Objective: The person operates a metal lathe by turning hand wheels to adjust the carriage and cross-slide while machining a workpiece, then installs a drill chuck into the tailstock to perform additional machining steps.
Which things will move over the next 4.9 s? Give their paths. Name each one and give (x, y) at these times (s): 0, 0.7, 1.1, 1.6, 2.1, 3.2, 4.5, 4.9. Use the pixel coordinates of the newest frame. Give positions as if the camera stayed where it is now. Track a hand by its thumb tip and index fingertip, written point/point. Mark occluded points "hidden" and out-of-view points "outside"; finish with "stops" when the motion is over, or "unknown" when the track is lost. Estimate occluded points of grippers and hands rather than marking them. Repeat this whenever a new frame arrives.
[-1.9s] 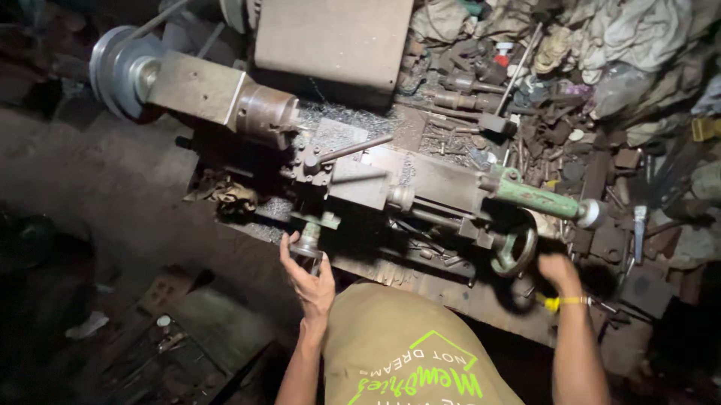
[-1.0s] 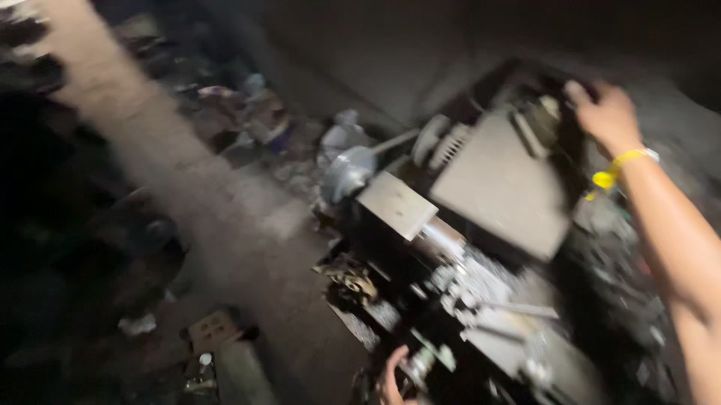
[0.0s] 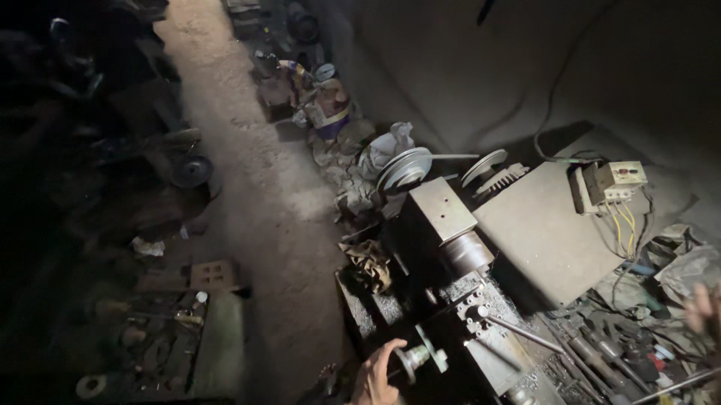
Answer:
small steel cross-slide handwheel: (406, 362) (401, 360) (404, 368) (405, 375) (400, 370) (399, 378) (403, 381) (406, 380)
left hand: (386, 379)/(401, 340) (384, 374)/(398, 348) (392, 385)/(407, 357) (392, 378)/(411, 358) (396, 378)/(407, 354) (381, 385)/(399, 343) (402, 399)/(406, 356) (404, 398)/(408, 355)
right hand: (680, 230)/(692, 217) outside outside outside outside outside outside outside

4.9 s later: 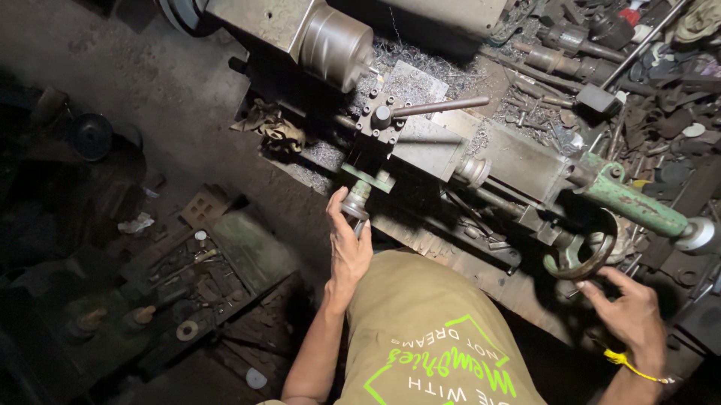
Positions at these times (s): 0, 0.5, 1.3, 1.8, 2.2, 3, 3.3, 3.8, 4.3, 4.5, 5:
left hand: (365, 222)/(341, 190) (340, 218)/(313, 174) (345, 221)/(304, 179) (358, 219)/(327, 181) (372, 222)/(347, 190) (361, 213)/(348, 186) (338, 213)/(349, 182) (340, 214)/(348, 181) (367, 220)/(337, 189) (376, 217)/(368, 199) (338, 214)/(348, 191)
right hand: (581, 285)/(594, 269) (573, 272)/(619, 248) (588, 245)/(610, 242) (587, 243)/(615, 233) (595, 231)/(606, 245) (589, 228)/(602, 249) (589, 228)/(600, 251) (588, 228)/(600, 252) (588, 231)/(599, 246) (590, 232)/(603, 246) (589, 238)/(600, 257)

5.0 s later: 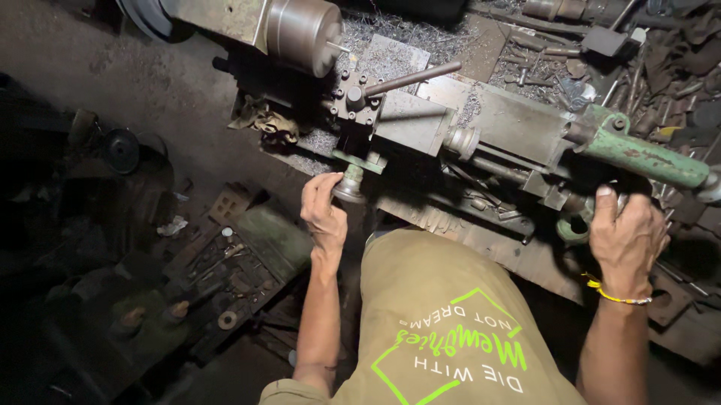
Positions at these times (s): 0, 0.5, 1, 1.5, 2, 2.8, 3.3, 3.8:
left hand: (331, 198)/(337, 174) (357, 206)/(330, 173) (343, 192)/(338, 173) (354, 208)/(325, 174) (366, 197)/(348, 178) (359, 198)/(345, 174) (360, 213)/(317, 172) (365, 213)/(325, 175)
right hand: (604, 194)/(620, 213) (609, 200)/(623, 214) (612, 203)/(624, 220) (619, 204)/(631, 220) (627, 200)/(642, 190) (627, 203)/(637, 204) (625, 206)/(636, 220) (624, 208)/(637, 221)

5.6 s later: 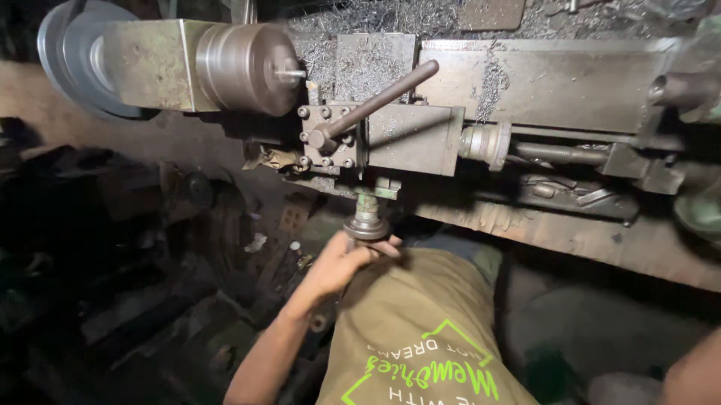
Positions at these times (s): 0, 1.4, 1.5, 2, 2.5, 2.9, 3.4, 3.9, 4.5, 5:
small steel cross-slide handwheel: (366, 228) (325, 223) (314, 230) (318, 209) (320, 228) (329, 233) (326, 233) (335, 224) (321, 233) (327, 230)
large green carriage handwheel: (701, 200) (616, 203) stops
left hand: (374, 252)/(393, 249) (362, 222)/(355, 228) (346, 241)/(356, 239) (353, 217)/(354, 210) (340, 213)/(338, 216) (362, 240)/(373, 240) (361, 238)/(371, 239) (362, 231)/(370, 230) (343, 237)/(352, 237) (345, 252)/(355, 245)
right hand: (692, 223)/(693, 210) outside outside (525, 63)/outside outside outside outside outside outside outside

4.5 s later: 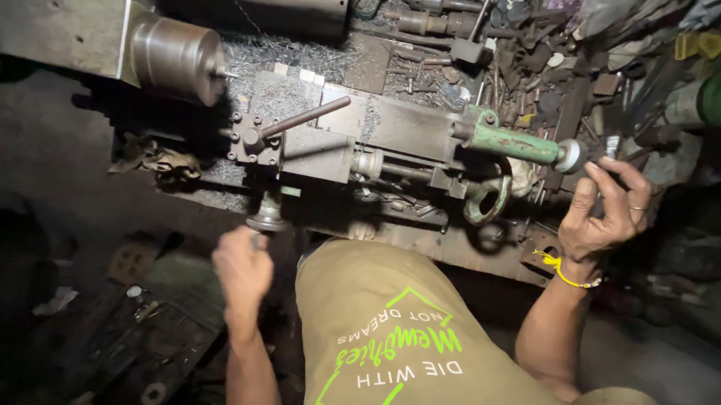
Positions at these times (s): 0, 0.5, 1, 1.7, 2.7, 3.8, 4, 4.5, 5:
steel drill chuck with tapered shank: (430, 5) (430, 5) (430, 5) (430, 5) (430, 5) (525, 45) (515, 124) (497, 172) (481, 172)
left hand: (276, 236)/(284, 237) (272, 256)/(284, 248) (285, 237)/(294, 240) (278, 235)/(289, 228) (250, 238)/(250, 233) (292, 254)/(254, 227) (406, 219)/(374, 153) (470, 196)/(467, 133) (481, 202)/(483, 147)
right hand: (586, 178)/(591, 169) (602, 181)/(608, 170) (609, 178)/(612, 166) (587, 59)/(587, 43) (448, 7)/outside (524, 68)/(558, 7) (544, 133)/(542, 88) (498, 189)/(505, 152) (476, 187)/(494, 157)

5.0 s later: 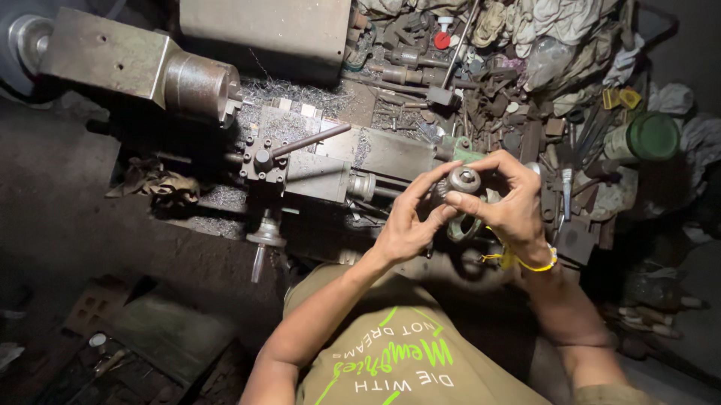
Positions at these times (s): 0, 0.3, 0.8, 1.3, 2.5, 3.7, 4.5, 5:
steel drill chuck with tapered shank: (456, 186) (449, 183) (428, 166) (406, 175) (406, 216) (386, 212) (421, 227) (399, 216)
thin drill bit: hidden (455, 170) (446, 145) (438, 122) hidden hidden hidden hidden
left hand: (458, 209)/(456, 164) (448, 201)/(444, 161) (429, 179)/(416, 146) (404, 177)/(398, 156) (432, 230)/(408, 197) (406, 221)/(393, 194) (444, 250)/(429, 208) (411, 221)/(406, 197)
right hand: (453, 198)/(466, 172) (464, 175)/(462, 160) (422, 145)/(428, 135) (440, 90)/(439, 96) (417, 236)/(418, 226) (410, 253)/(416, 240) (428, 250)/(413, 240) (416, 253)/(408, 248)

